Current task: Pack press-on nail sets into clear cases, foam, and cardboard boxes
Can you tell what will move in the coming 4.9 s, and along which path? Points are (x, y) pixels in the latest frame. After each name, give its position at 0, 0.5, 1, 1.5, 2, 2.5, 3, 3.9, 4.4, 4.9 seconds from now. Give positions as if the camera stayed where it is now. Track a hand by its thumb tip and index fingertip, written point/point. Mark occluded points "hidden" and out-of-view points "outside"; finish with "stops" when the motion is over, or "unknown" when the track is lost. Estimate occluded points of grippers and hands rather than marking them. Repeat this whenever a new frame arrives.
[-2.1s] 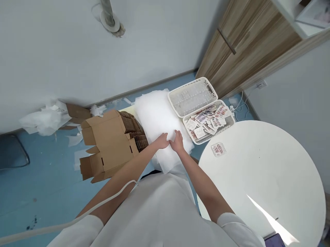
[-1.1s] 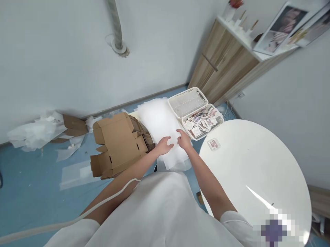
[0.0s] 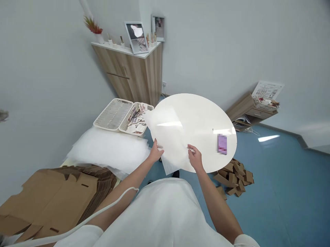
white foam sheet: (168, 139) (183, 143) (178, 147) stops
clear case of press-on nails: (158, 126) (158, 126) (158, 126) (158, 126) (158, 126) (159, 127) (171, 132) (190, 147) (189, 152) (188, 154)
left hand: (164, 150)/(156, 138) (179, 143)/(170, 132) (182, 146)/(179, 136) (184, 150)/(183, 141) (170, 144)/(165, 134) (157, 131)/(154, 127) (167, 136)/(166, 132) (186, 151)/(186, 147) (184, 155)/(184, 150) (185, 159)/(187, 150)
right hand: (190, 150)/(188, 145) (201, 157)/(199, 152) (195, 157)/(196, 149) (194, 154)/(196, 146) (181, 152)/(184, 143) (162, 128)/(163, 127) (172, 139)/(174, 134) (193, 158)/(193, 150) (194, 161)/(192, 155) (190, 163)/(190, 153)

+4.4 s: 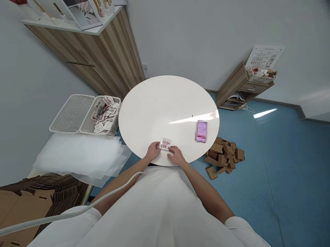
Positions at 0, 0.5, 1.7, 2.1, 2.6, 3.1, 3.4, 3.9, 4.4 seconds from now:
white foam sheet: (166, 136) (166, 136) (168, 137) (168, 137) (167, 141) (165, 144) stops
clear case of press-on nails: (165, 145) (163, 147) (161, 151) (162, 150) hidden hidden hidden hidden hidden
left hand: (159, 149)/(160, 143) (159, 153)/(161, 143) (154, 155)/(161, 152) (157, 150)/(159, 148) (158, 144)/(157, 145) (155, 144)/(156, 140) (154, 145)/(159, 145) (156, 154)/(160, 144) (153, 155)/(155, 152)
right hand: (169, 155)/(167, 148) (165, 157)/(164, 147) (167, 159)/(163, 154) (169, 153)/(167, 149) (169, 145)/(168, 145) (171, 145)/(170, 139) (166, 149)/(161, 148) (164, 155)/(161, 145) (159, 157)/(160, 150)

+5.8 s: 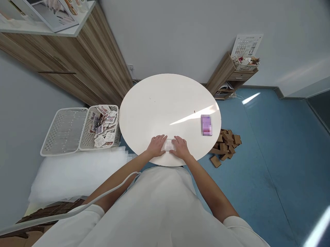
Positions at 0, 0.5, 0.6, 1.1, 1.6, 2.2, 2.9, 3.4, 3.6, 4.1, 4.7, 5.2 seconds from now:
white foam sheet: (169, 143) (169, 148) (168, 150) (168, 145) (166, 140) (168, 139) (170, 141) (167, 142) (162, 143) (163, 143) (168, 141) (168, 142)
left hand: (165, 151)/(167, 137) (165, 156)/(168, 146) (165, 158)/(168, 149) (165, 147)/(165, 146) (156, 141)/(154, 142) (169, 153)/(171, 142) (175, 158)/(177, 144) (168, 156)/(167, 145) (160, 152)/(152, 145) (160, 146)/(157, 147) (170, 154)/(172, 150) (168, 150)/(170, 143)
right hand: (171, 151)/(172, 142) (171, 156)/(171, 149) (171, 159)/(171, 151) (171, 147)/(171, 146) (176, 138)/(177, 135) (176, 141)/(180, 137) (179, 145)/(177, 143) (175, 150)/(176, 140) (171, 150)/(170, 141) (169, 152)/(169, 142) (171, 145)/(171, 142) (171, 146)/(171, 141)

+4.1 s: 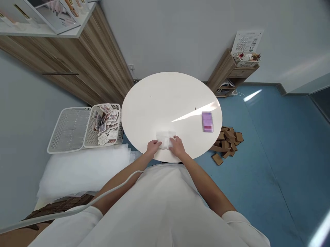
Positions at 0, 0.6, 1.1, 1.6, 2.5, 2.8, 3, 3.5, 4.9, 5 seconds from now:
white foam sheet: (165, 140) (169, 138) (169, 139) (169, 141) (169, 140) (170, 139) (170, 138) (170, 138) (134, 120) (134, 119)
left hand: (162, 142)/(159, 144) (172, 150)/(174, 147) (169, 147)/(171, 140) (169, 150)/(171, 138) (166, 143)/(165, 140) (166, 141)/(166, 139) (165, 141)/(166, 140) (165, 141)/(163, 140) (133, 129)/(131, 124) (133, 129)/(130, 124)
right hand: (171, 149)/(170, 139) (173, 142)/(172, 139) (173, 143)/(172, 138) (172, 149)/(168, 136) (172, 142)/(170, 138) (173, 136)/(172, 133) (176, 138)/(176, 129) (175, 148)/(174, 138) (138, 128)/(139, 123) (138, 128)/(139, 123)

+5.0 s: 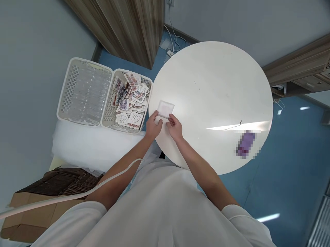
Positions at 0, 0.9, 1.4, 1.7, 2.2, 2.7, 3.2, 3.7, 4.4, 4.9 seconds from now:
brown cardboard box blank: (36, 215) (36, 215) (36, 215) (36, 215) (36, 215) (36, 215) (61, 212) (63, 210) (50, 222) (56, 228)
left hand: (161, 120)/(158, 112) (162, 122)/(158, 111) (161, 127)/(155, 117) (163, 145)/(155, 134) (149, 178)/(147, 169) (79, 230)/(80, 217) (63, 241)/(66, 228) (96, 221)/(91, 212) (73, 237)/(79, 228) (95, 233)/(101, 225)
right hand: (168, 123)/(169, 115) (168, 126)/(173, 116) (176, 139)/(179, 128) (184, 152)/(180, 145) (167, 171)/(163, 162) (102, 209)/(98, 200) (93, 196)/(89, 195) (90, 185)/(89, 180) (96, 223)/(95, 212) (78, 224)/(80, 212)

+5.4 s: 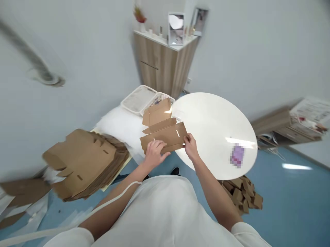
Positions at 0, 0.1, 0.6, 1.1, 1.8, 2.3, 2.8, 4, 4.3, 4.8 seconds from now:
brown cardboard box blank: (162, 129) (181, 128) (199, 143) (200, 138) (201, 138) (203, 137) (202, 138) (197, 144) stops
left hand: (169, 153)/(167, 145) (179, 151)/(173, 136) (184, 146)/(182, 144) (187, 140)/(183, 134) (186, 148)/(189, 149) (190, 147)/(195, 133) (189, 148)/(198, 135) (179, 143)/(182, 138) (182, 142)/(184, 142) (184, 143)/(184, 142)
right hand: (185, 137)/(183, 137) (200, 140)/(198, 139) (215, 156)/(214, 154) (212, 156)/(211, 156) (216, 138)/(215, 139) (216, 140)/(215, 143) (215, 143)/(216, 141) (193, 161)/(202, 147) (192, 160)/(201, 146) (190, 160)/(200, 146)

